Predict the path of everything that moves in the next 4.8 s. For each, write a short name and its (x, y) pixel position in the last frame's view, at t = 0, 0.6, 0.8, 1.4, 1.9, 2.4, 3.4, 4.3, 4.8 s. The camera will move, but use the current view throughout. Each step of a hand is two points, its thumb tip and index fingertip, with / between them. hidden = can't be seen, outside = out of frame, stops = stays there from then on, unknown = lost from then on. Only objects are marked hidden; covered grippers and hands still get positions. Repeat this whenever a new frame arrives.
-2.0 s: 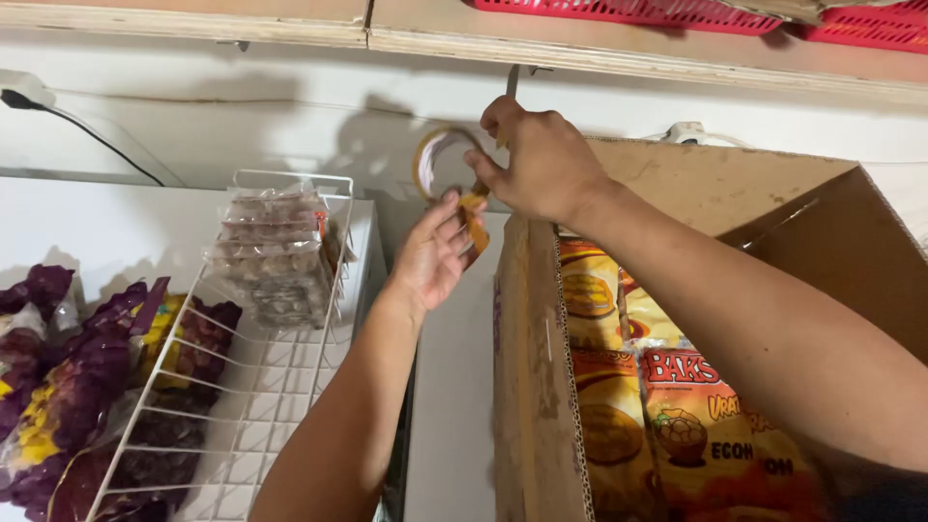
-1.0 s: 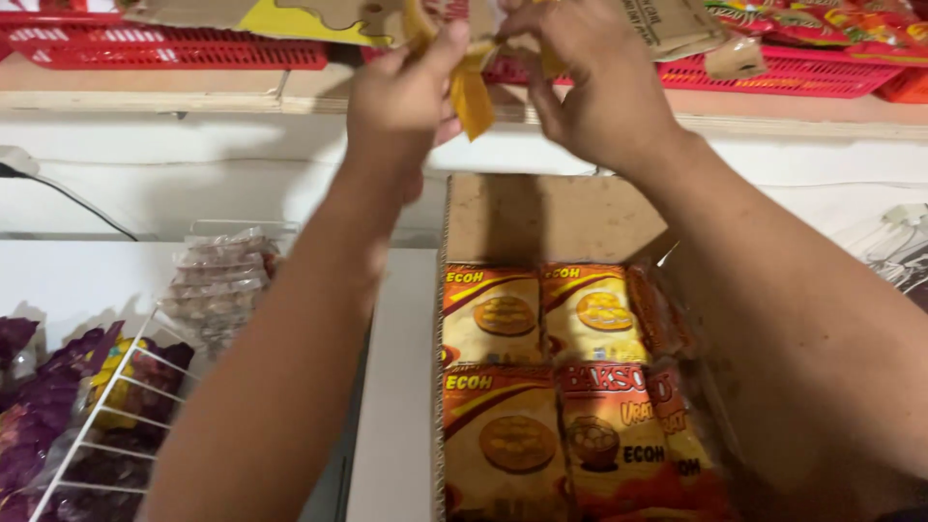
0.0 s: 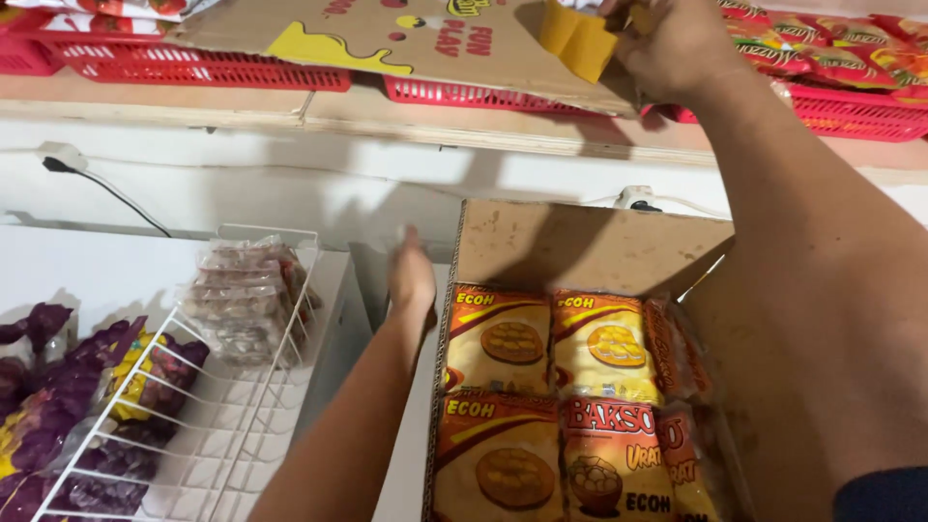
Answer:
knife with yellow handle: (638, 17) hidden hidden hidden hidden hidden (669, 40) stops
open cardboard box: (594, 391) (594, 396) (597, 400) (610, 422) (593, 409) (618, 406) stops
left hand: (397, 223)/(409, 227) (436, 250)/(469, 251) (462, 257)/(481, 260) (494, 275)/(440, 247) (476, 294)/(440, 235) (658, 513)/(644, 482) (629, 497)/(621, 464) (641, 475)/(634, 453) (525, 416)/(518, 396)
right hand: (621, 40)/(614, 8) (644, 106)/(674, 79) (616, 78)/(659, 117) (707, 253)/(756, 209) (774, 365)/(803, 291) (720, 491)/(717, 420) (680, 470)/(672, 436) (688, 486)/(675, 458) (540, 419)/(548, 391)

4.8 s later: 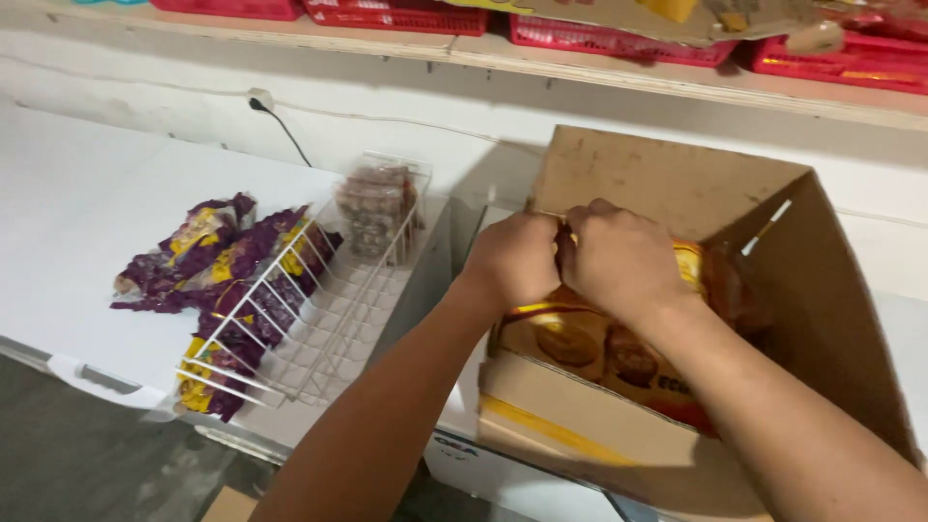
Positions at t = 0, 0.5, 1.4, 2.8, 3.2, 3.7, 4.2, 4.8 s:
orange Bakso Urat meatball packet: hidden (347, 195) (351, 217) (602, 151) (572, 246) (569, 238) (546, 232) (546, 232)
left hand: (558, 255)/(556, 248) (382, 238)/(380, 235) (350, 249)/(347, 215) (537, 105)/(567, 131) (567, 206)/(557, 197) (567, 221)/(550, 209) (563, 161)/(552, 158) (377, 177)/(362, 153)
right hand: (567, 246)/(577, 235) (372, 234)/(380, 193) (373, 239)/(379, 219) (648, 107)/(652, 156) (599, 207)/(590, 218) (523, 280)/(524, 252) (552, 168)/(552, 154) (399, 165)/(399, 137)

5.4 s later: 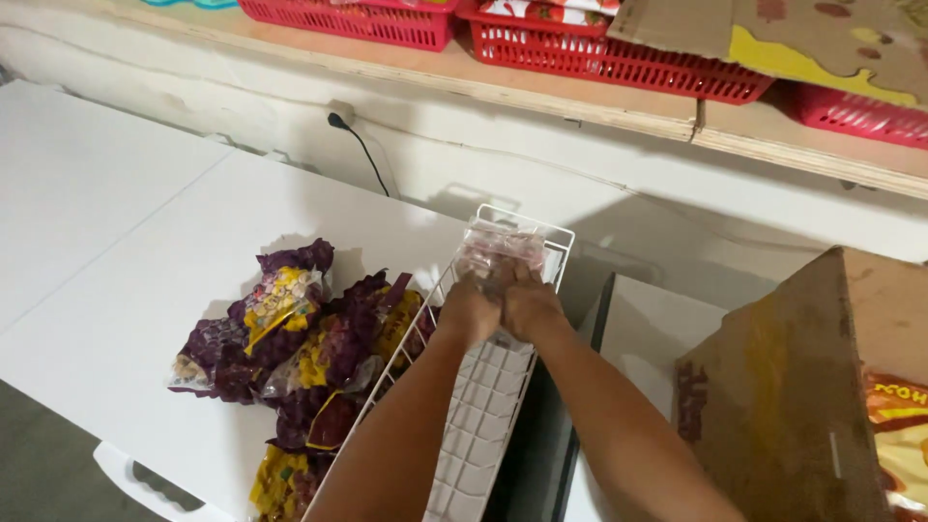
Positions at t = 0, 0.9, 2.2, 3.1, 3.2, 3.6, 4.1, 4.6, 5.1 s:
orange Bakso Urat meatball packet: (496, 278) (519, 241) outside outside stops
orange Bakso Urat meatball packet: hidden hidden (521, 279) (521, 279) (521, 279) (507, 274) (490, 269) (485, 297) (486, 259)
left hand: (495, 297)/(474, 270) (519, 211)/(489, 229) outside outside outside/(897, 219) (606, 240)/(579, 217) (488, 301)/(472, 275) (477, 294)/(467, 304) (486, 217)/(504, 219)
right hand: (503, 308)/(505, 269) (518, 200)/(545, 207) outside outside (894, 202)/(904, 186) (607, 242)/(619, 178) (503, 288)/(512, 228) (489, 318)/(482, 295) (507, 268)/(503, 237)

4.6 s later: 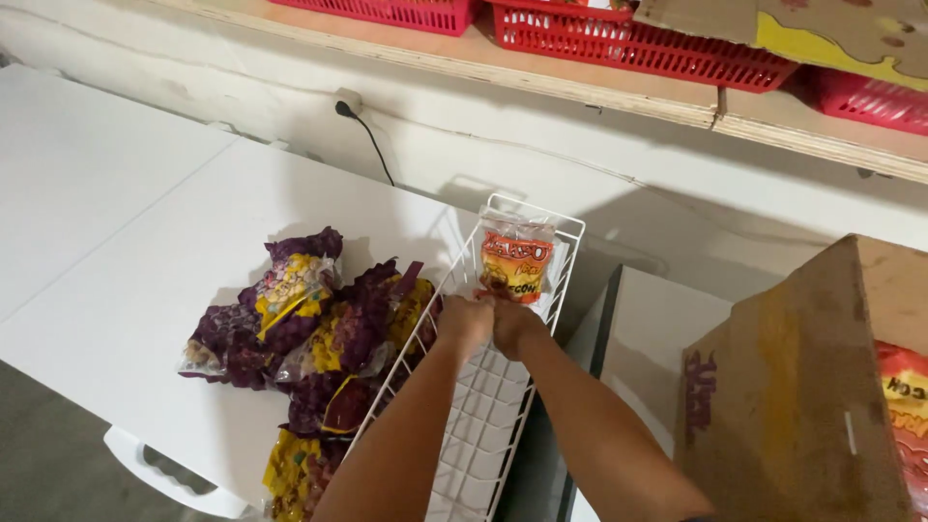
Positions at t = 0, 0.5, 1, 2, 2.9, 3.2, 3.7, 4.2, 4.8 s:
orange Bakso Urat meatball packet: (493, 302) (499, 266) (894, 198) outside outside stops
orange Bakso Urat meatball packet: (516, 265) (516, 265) (516, 265) (516, 265) (516, 265) (516, 265) (516, 265) (505, 283) (497, 301)
left hand: (485, 299)/(474, 308) (499, 224)/(516, 226) (877, 223)/(871, 174) outside outside (819, 284)/(788, 273) (535, 291)/(507, 242) (491, 299)/(471, 250) (487, 324)/(466, 278)
right hand: (497, 323)/(490, 301) (521, 275)/(516, 244) outside/(922, 149) outside outside (821, 262)/(824, 247) (581, 287)/(593, 211) (491, 285)/(526, 228) (511, 326)/(516, 282)

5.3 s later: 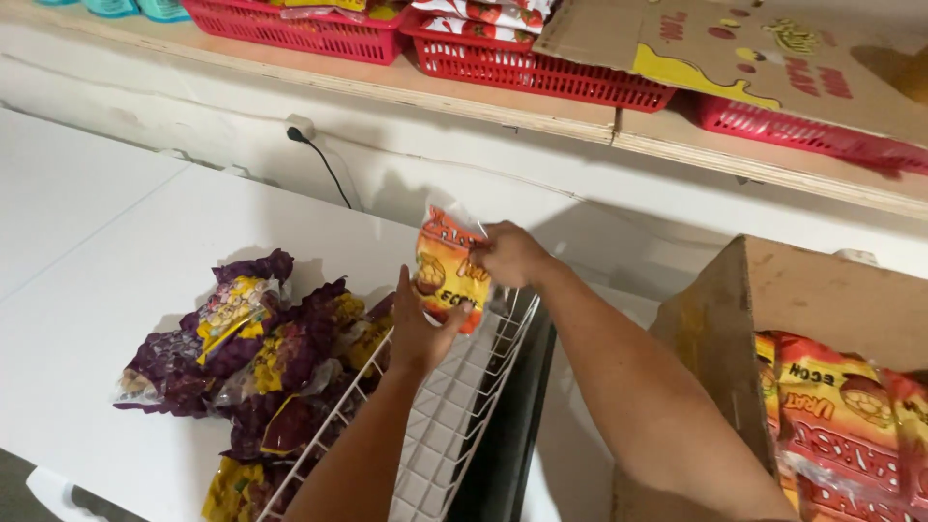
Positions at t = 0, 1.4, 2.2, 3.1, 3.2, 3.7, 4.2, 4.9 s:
orange Bakso Urat meatball packet: (451, 270) outside outside outside outside outside outside outside
orange Bakso Urat meatball packet: hidden outside outside outside outside (739, 495) outside outside
left hand: (464, 306)/(400, 268) outside/(857, 366) outside/(819, 502) (882, 449)/(857, 420) (854, 447)/(843, 394) (732, 491)/(731, 440) outside/(733, 433) outside
right hand: (474, 259)/(475, 253) outside outside (915, 389)/(882, 373) (913, 387)/(882, 374) (919, 392)/(896, 383) outside/(907, 387) outside

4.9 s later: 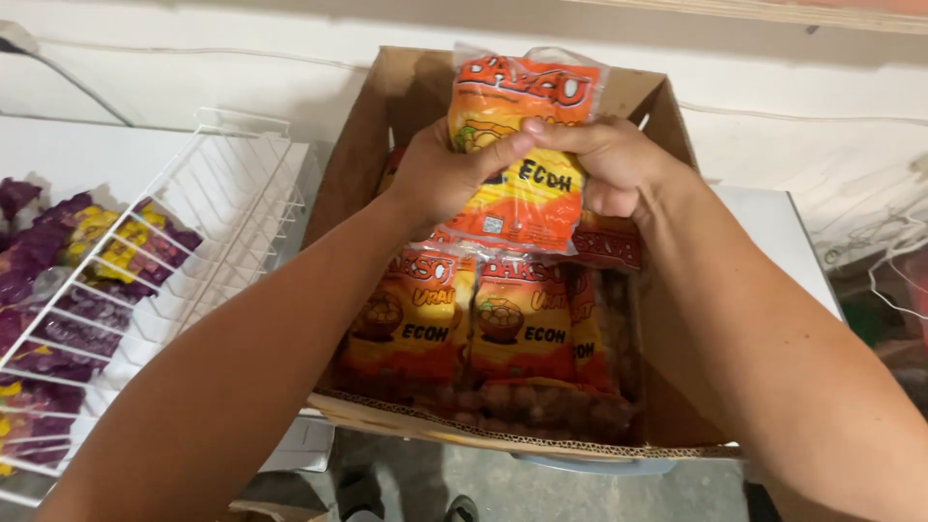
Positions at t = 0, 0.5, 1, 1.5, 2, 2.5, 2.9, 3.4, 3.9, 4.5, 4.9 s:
orange Bakso Urat meatball packet: (518, 152) (545, 162) (543, 163) (551, 166) (535, 303) (531, 310) (529, 306) (517, 308) hidden hidden hidden
left hand: (525, 142)/(516, 136) (546, 140)/(545, 159) (528, 131)/(544, 147) (562, 169)/(571, 174) (545, 285)/(513, 233) (500, 315)/(540, 259) (517, 326)/(536, 258) (448, 195)/(446, 177) (149, 177)/(135, 174) (88, 275)/(33, 239) (115, 277)/(63, 248)
right hand: (532, 122)/(520, 127) (558, 118)/(543, 132) (566, 110)/(564, 162) (612, 150)/(569, 159) (568, 227)/(596, 248) (564, 236)/(565, 235) (542, 249)/(548, 240) (461, 183)/(451, 148) (122, 182)/(119, 148) (61, 269)/(56, 232) (133, 270)/(117, 247)

